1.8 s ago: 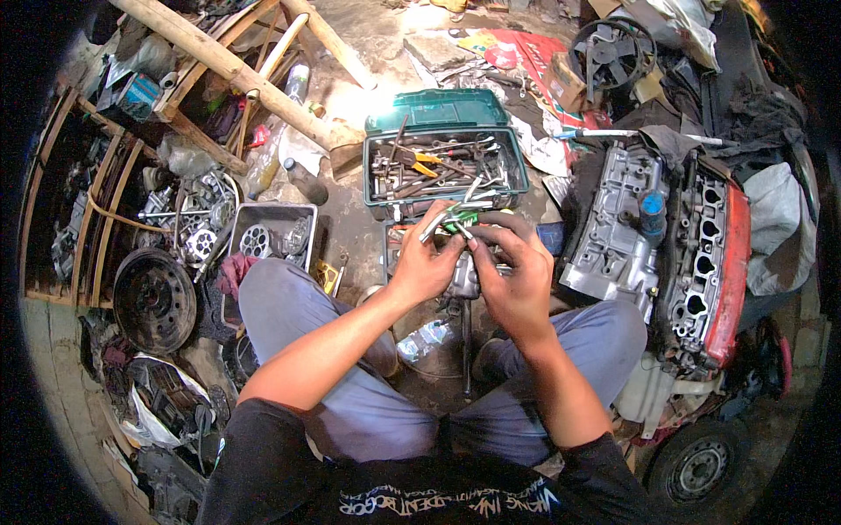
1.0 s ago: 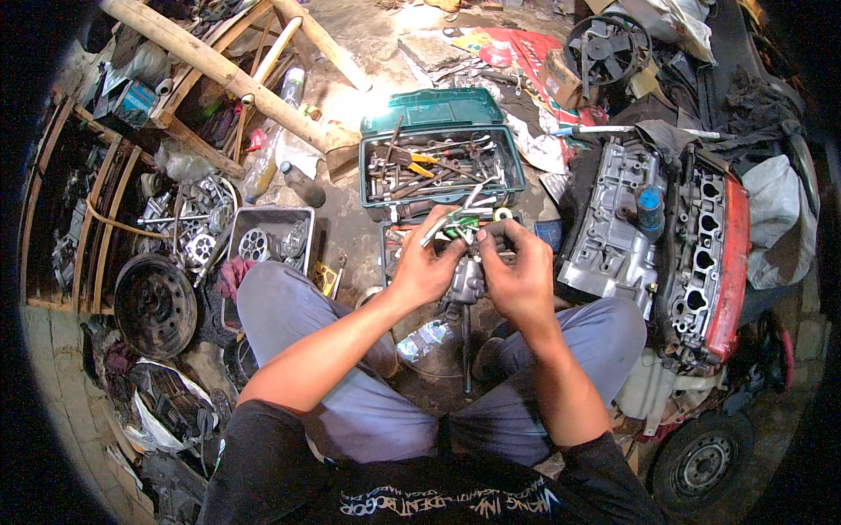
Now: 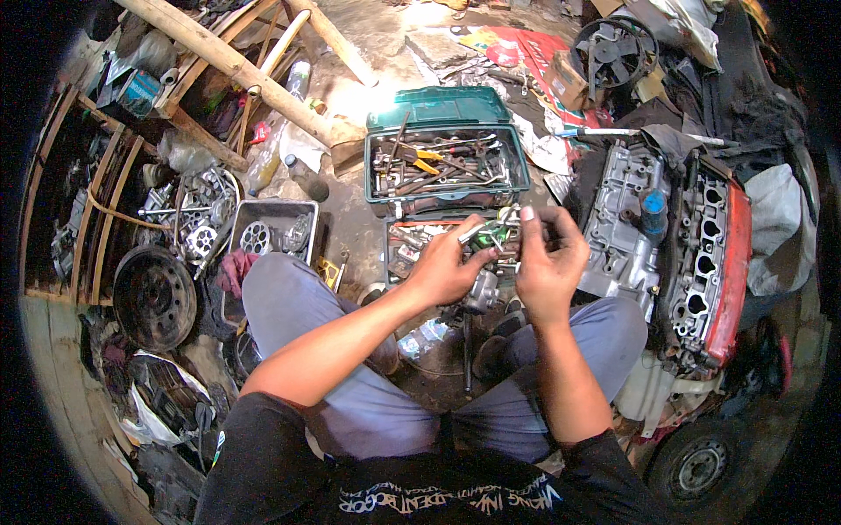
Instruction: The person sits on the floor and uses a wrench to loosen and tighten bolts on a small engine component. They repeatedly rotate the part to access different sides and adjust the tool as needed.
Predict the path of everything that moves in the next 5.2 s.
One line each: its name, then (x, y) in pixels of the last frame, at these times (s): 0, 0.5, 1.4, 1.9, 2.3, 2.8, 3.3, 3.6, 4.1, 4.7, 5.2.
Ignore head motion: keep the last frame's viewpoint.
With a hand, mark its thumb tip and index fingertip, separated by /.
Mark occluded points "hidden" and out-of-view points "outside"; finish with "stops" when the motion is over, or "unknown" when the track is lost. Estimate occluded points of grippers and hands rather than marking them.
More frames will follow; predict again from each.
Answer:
hex key set in green holder: (489, 234) (447, 229) (443, 305) stops
L-shaped hex key: (514, 222) (605, 180) (604, 191) (551, 211) (497, 237) (495, 226) (499, 224) (494, 224) (492, 231) (487, 233) (476, 236)
silver carburetor: (478, 290) (478, 290) (443, 272) (502, 237) (420, 347) (394, 330) (386, 388) (375, 471) (404, 352) (394, 320) (386, 315)
left hand: (492, 252)/(484, 221) (443, 232)/(437, 227) (421, 247)/(437, 252) (432, 128)/(475, 139) (396, 145)/(427, 145) (387, 150)/(409, 145) (376, 162)/(384, 146) (375, 155)/(391, 159) (383, 156)/(409, 145) (387, 157)/(411, 153) (391, 155)/(412, 159)
right hand: (528, 213)/(524, 216) (643, 181)/(629, 183) (637, 186)/(624, 187) (577, 219)/(561, 194) (513, 249)/(517, 241) (509, 238)/(508, 238) (511, 237)/(507, 244) (507, 237)/(504, 236) (507, 244)/(512, 237) (504, 252)/(506, 238) (491, 250)/(493, 239)

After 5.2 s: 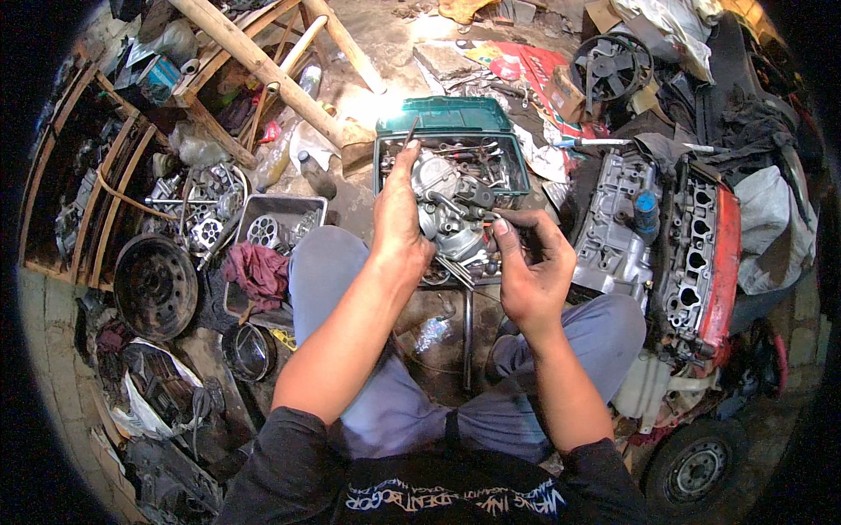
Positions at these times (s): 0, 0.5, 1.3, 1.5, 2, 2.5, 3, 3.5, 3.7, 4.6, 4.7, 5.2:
L-shaped hex key: (488, 214) (479, 234) (511, 224) (504, 211) (553, 190) (531, 209) (504, 230) (501, 223) (502, 220) stops
silver carburetor: (449, 206) (453, 213) (439, 214) (443, 209) (505, 230) (501, 250) (453, 188) (445, 184) (442, 184) (435, 186) (436, 185) (428, 185)
left hand: (414, 143)/(431, 149) (420, 146)/(437, 154) (399, 158)/(429, 157) (389, 173)/(426, 159) (472, 168)/(503, 196) (491, 195)/(518, 207) (398, 155)/(449, 144) (387, 168)/(431, 138) (391, 171)/(437, 139) (390, 181)/(417, 142) (392, 181)/(415, 142) (414, 187)/(415, 142)
right hand: (501, 227)/(502, 217) (480, 252)/(476, 243) (481, 231)/(491, 216) (478, 216)/(491, 189) (538, 236)/(541, 187) (576, 208)/(567, 193) (516, 248)/(492, 270) (506, 243)/(483, 275) (507, 241)/(482, 276) (512, 235)/(486, 273) (513, 235)/(488, 273) (515, 232)/(491, 267)

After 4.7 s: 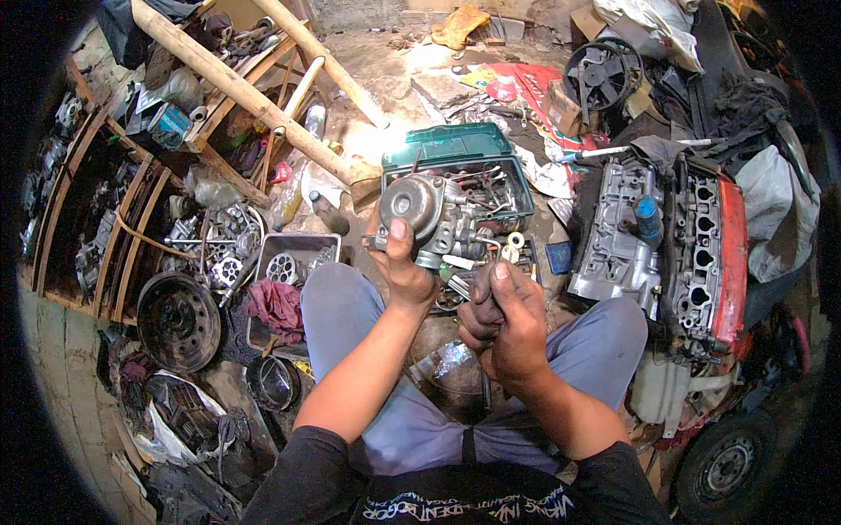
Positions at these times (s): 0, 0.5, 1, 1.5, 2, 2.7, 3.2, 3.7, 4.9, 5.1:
silver carburetor: (430, 220) (421, 221) (426, 226) (431, 227) (435, 228) (433, 222) (433, 221) (431, 220) (443, 231) (449, 235)
left hand: (387, 222)/(409, 181) (406, 226)/(408, 181) (426, 238)/(400, 181) (439, 237)/(416, 190) (450, 232)/(422, 194) (439, 220)/(416, 190) (444, 219)/(418, 193) (444, 217)/(418, 192) (467, 231)/(433, 196) (467, 233)/(437, 198)
right hand: (503, 260)/(482, 297) (504, 257)/(485, 291) (511, 253)/(491, 285) (509, 258)/(493, 287) (509, 256)/(494, 286) (504, 253)/(490, 282) (502, 253)/(489, 279) (500, 253)/(487, 280) (500, 259)/(494, 287) (503, 263)/(489, 289)

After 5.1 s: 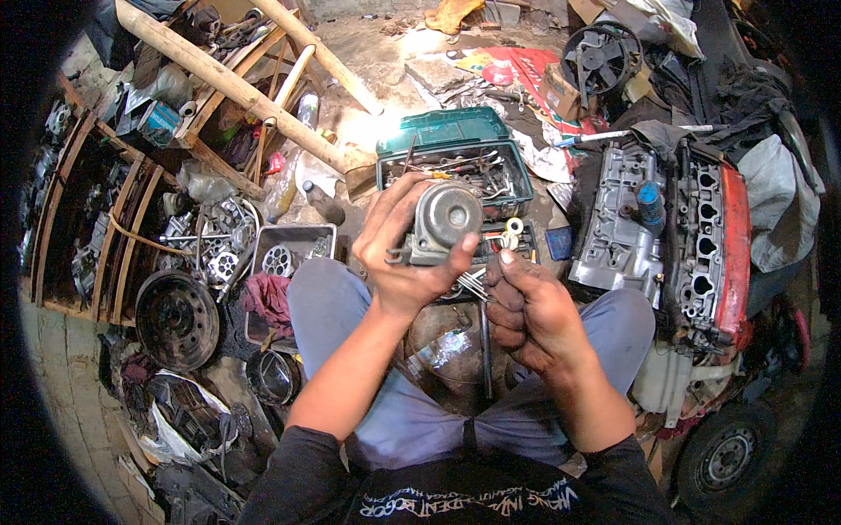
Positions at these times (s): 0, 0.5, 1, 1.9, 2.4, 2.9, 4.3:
L-shaped hex key: (499, 239) (567, 205) (527, 214) (501, 228) (507, 234) (500, 228) (487, 234)
silver carburetor: (444, 224) (448, 243) (483, 254) (449, 203) (438, 219) (436, 223) (437, 230)
left hand: (462, 222)/(430, 186) (421, 175)/(455, 188) (455, 203)/(489, 218) (442, 189)/(426, 156) (415, 190)/(420, 166) (412, 189)/(422, 164) (406, 187)/(425, 180)
right hand: (501, 253)/(488, 281) (569, 234)/(570, 198) (509, 236)/(506, 208) (508, 231)/(501, 223) (528, 232)/(523, 220) (511, 239)/(507, 226) (497, 249)/(493, 230)

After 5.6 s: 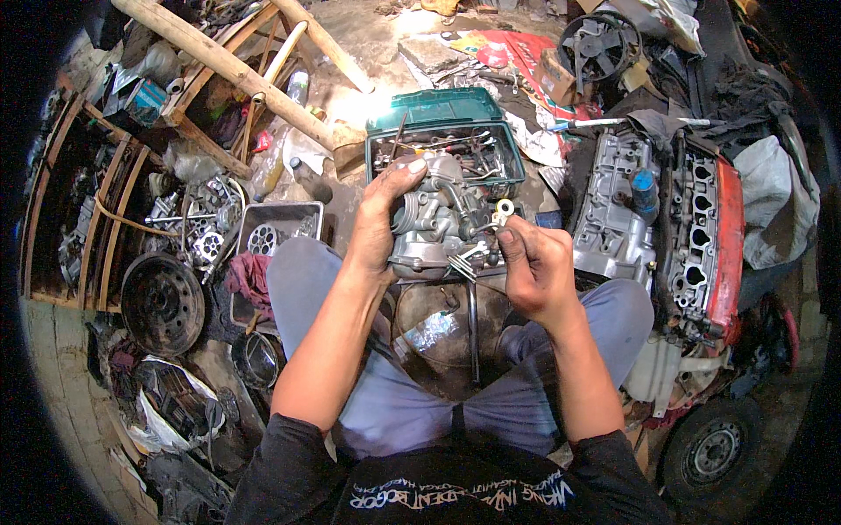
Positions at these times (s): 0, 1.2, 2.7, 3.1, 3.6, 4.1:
L-shaped hex key: (488, 227) (483, 235) (432, 313) (434, 314) (428, 316) (436, 328)
silver carburetor: (434, 213) (442, 236) (425, 308) (421, 312) stops
left hand: (412, 166)/(435, 159) (414, 194)/(446, 193) (415, 291)/(413, 301) (408, 310)/(407, 317) (424, 314)/(424, 321) (418, 317)/(419, 325)
right hand: (497, 236)/(494, 223) (490, 240)/(488, 237) (437, 312)/(442, 310) (434, 316)/(438, 313) (429, 317)/(435, 313) (447, 304)/(449, 301)

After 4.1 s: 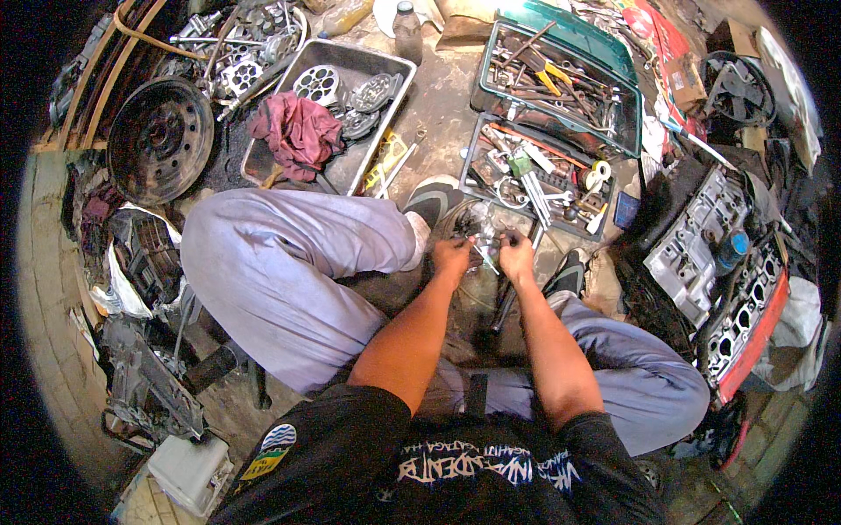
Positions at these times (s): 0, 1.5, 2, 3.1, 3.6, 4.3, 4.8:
L-shaped hex key: (485, 257) (473, 241) (483, 245) (478, 239) stops
metal-handled hammer: (507, 302) (534, 286) (542, 282) (544, 219) (547, 242) (551, 234) (544, 234)
left hand: (471, 238)/(467, 245) (480, 234)/(481, 240) stops
right hand: (506, 236)/(507, 233) (539, 257)/(536, 250) (552, 259)/(546, 257) (520, 207)/(534, 189) (523, 236)/(505, 209) (524, 243)/(495, 216) (523, 241)/(491, 219)

